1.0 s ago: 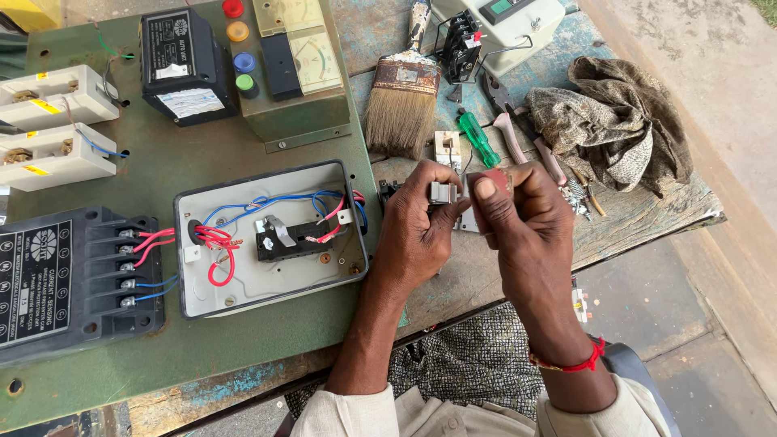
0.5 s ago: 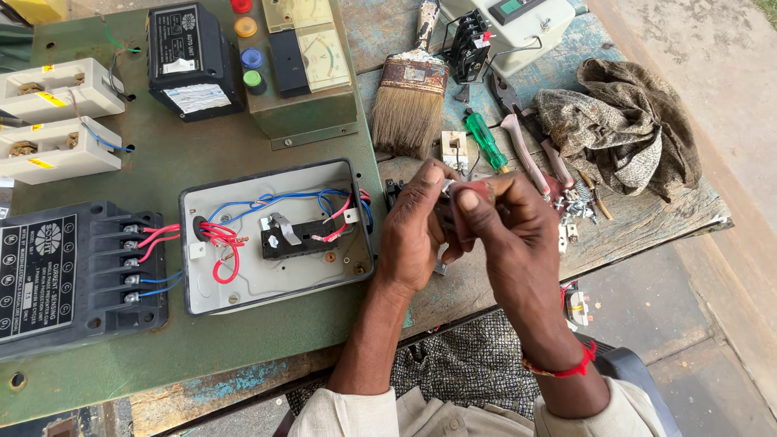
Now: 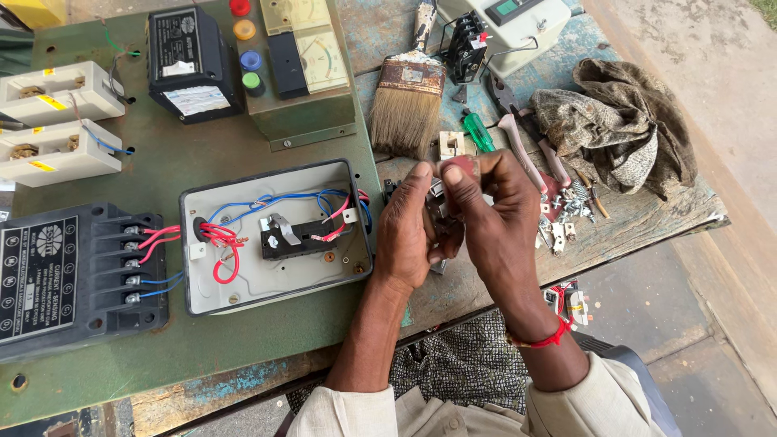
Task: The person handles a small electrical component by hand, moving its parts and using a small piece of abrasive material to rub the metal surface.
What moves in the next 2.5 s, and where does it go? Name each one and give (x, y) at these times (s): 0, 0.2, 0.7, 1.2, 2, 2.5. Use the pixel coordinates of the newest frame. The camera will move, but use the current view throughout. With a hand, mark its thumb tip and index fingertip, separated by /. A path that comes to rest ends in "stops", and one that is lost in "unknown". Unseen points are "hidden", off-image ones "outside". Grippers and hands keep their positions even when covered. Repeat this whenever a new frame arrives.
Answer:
small electrical component with metal core: (437, 204) (435, 206) (438, 213) (440, 214) (452, 233) (457, 242)
reddish sandpaper piece: (460, 175) (458, 193) (453, 175) (498, 184) (482, 238) hidden
left hand: (418, 168)/(457, 186) (414, 167)/(450, 185) (419, 175)/(460, 184) (412, 175)/(441, 198) (461, 260)/(469, 234) (454, 253)/(446, 221)
right hand: (453, 172)/(457, 180) (460, 184)/(463, 194) (447, 173)/(457, 184) (501, 174)/(504, 186) (482, 253)/(481, 243) (466, 240)/(464, 221)

